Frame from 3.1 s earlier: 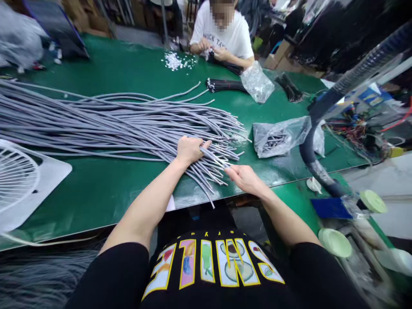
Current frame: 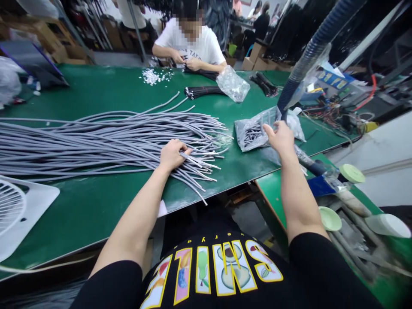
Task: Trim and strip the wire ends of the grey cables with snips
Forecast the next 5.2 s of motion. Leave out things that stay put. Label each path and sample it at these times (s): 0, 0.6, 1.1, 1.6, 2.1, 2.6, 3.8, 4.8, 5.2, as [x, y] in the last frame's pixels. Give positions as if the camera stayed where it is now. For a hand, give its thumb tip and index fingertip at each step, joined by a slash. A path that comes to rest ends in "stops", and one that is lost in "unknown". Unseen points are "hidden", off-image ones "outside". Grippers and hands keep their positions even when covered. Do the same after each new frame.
bundle of grey cables: [117, 144] [111, 144] [110, 140] [99, 146] [101, 145] [116, 145] [127, 145] [116, 144] [115, 144]
left hand: [190, 150]/[186, 153] [190, 172]/[189, 162] [194, 146]/[186, 152] [189, 150]/[188, 154] [195, 162]/[191, 157] [190, 146]/[186, 155] [190, 156]/[187, 162] [194, 149]/[191, 152] [193, 146]/[187, 154]
right hand: [266, 129]/[270, 135] [221, 154]/[224, 156] [204, 177]/[213, 183] [218, 143]/[215, 144] [208, 155]/[211, 156] [199, 167]/[205, 169] [251, 136]/[246, 134] [210, 151]/[208, 153] [192, 158]/[203, 163]

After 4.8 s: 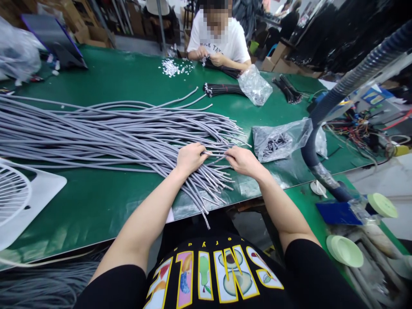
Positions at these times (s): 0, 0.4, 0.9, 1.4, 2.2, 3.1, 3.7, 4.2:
bundle of grey cables: [129, 138] [128, 138] [131, 138] [132, 138] [130, 138] [130, 139] [137, 139] [148, 141]
left hand: [209, 152]/[204, 154] [208, 148]/[200, 155] [206, 150]/[200, 155] [208, 152]/[202, 158] [209, 149]/[205, 154] [216, 163]/[206, 164] [211, 167]/[207, 166] [216, 163]/[206, 164]
right hand: [226, 157]/[224, 158] [208, 163]/[217, 170] [209, 166]/[213, 175] [209, 180]/[215, 191] [223, 168]/[225, 168] [218, 160]/[226, 161] [216, 180]/[221, 182] [272, 163]/[281, 173]

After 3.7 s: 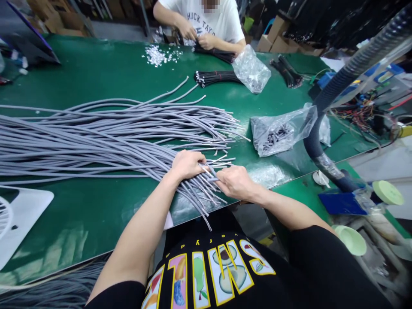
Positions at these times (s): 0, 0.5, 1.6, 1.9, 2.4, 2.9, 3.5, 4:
bundle of grey cables: [122, 144] [136, 145] [112, 147] [117, 146] [122, 146] [120, 144] [118, 144] [129, 144]
left hand: [209, 166]/[204, 165] [214, 161]/[203, 163] [208, 161]/[204, 165] [209, 156]/[204, 142] [215, 154]/[205, 159] [214, 149]/[206, 156] [214, 151]/[207, 157] [212, 148]/[204, 154]
right hand: [214, 180]/[220, 181] [274, 159]/[283, 169] [222, 137]/[222, 139] [216, 156]/[216, 154] [218, 178]/[223, 178] [225, 215]/[233, 214] [223, 161]/[231, 171] [243, 219]/[257, 226]

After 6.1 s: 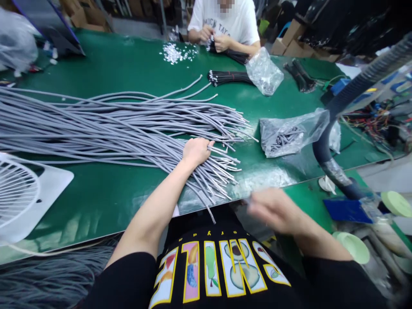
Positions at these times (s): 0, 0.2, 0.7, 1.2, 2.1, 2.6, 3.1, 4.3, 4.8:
bundle of grey cables: [132, 130] [138, 131] [154, 138] [133, 136] [129, 133] [138, 136] [127, 133] [127, 134] [117, 131]
left hand: [213, 143]/[207, 149] [213, 145]/[207, 151] [214, 142]/[206, 149] [210, 146]/[207, 148] [210, 139]/[203, 147] [212, 147]/[201, 152] [205, 145]/[203, 144] [210, 154]/[204, 148] [198, 141]/[198, 136]
right hand: [244, 206]/[260, 217] [242, 158]/[244, 168] [273, 182]/[276, 197] [232, 146]/[229, 148] [213, 170]/[220, 177] [292, 152]/[294, 163] [225, 154]/[228, 152] [294, 138]/[299, 132] [213, 137]/[215, 134]

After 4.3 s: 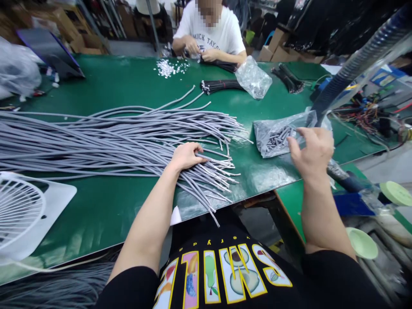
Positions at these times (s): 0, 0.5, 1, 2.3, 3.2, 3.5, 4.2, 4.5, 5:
bundle of grey cables: [126, 144] [117, 142] [120, 142] [116, 145] [130, 144] [125, 141] [135, 144] [133, 144] [128, 141]
left hand: [208, 158]/[201, 153] [196, 146]/[195, 141] [192, 145]/[189, 148] [197, 147]/[197, 133] [219, 164]/[216, 157] [219, 154]/[218, 150] [205, 135]/[204, 128] [206, 146]/[203, 138] [210, 127]/[208, 124]
right hand: [286, 136]/[290, 129] [210, 141]/[211, 138] [199, 148]/[202, 150] [231, 137]/[231, 137] [237, 138]/[233, 140] [223, 135]/[224, 133] [228, 149]/[223, 144] stops

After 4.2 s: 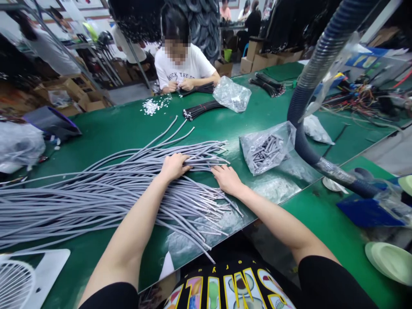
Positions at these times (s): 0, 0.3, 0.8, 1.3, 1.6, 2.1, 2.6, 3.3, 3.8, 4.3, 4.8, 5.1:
bundle of grey cables: [119, 196] [117, 197] [113, 195] [111, 194] [110, 194] [107, 198] [107, 196] [113, 201] [117, 197] [119, 195] [99, 198] [106, 197]
left hand: [192, 165]/[190, 158] [194, 176]/[190, 168] [195, 156]/[193, 152] [195, 169]/[195, 166] [195, 170]/[195, 166] [181, 152]/[182, 160] [181, 153]/[181, 160] [178, 158]/[181, 152] [159, 134]/[154, 129] [175, 149]/[173, 156] [186, 154]/[185, 155] [193, 152]/[189, 152]
right hand: [216, 175]/[210, 170] [217, 177]/[211, 171] [217, 177]/[211, 172] [203, 150]/[198, 152] [199, 151]/[198, 149] [188, 172]/[194, 172] [187, 191]/[194, 196] [268, 146]/[273, 138] [251, 189]/[249, 190] [252, 190]/[251, 191] [214, 158]/[213, 158] [213, 158]/[214, 157]

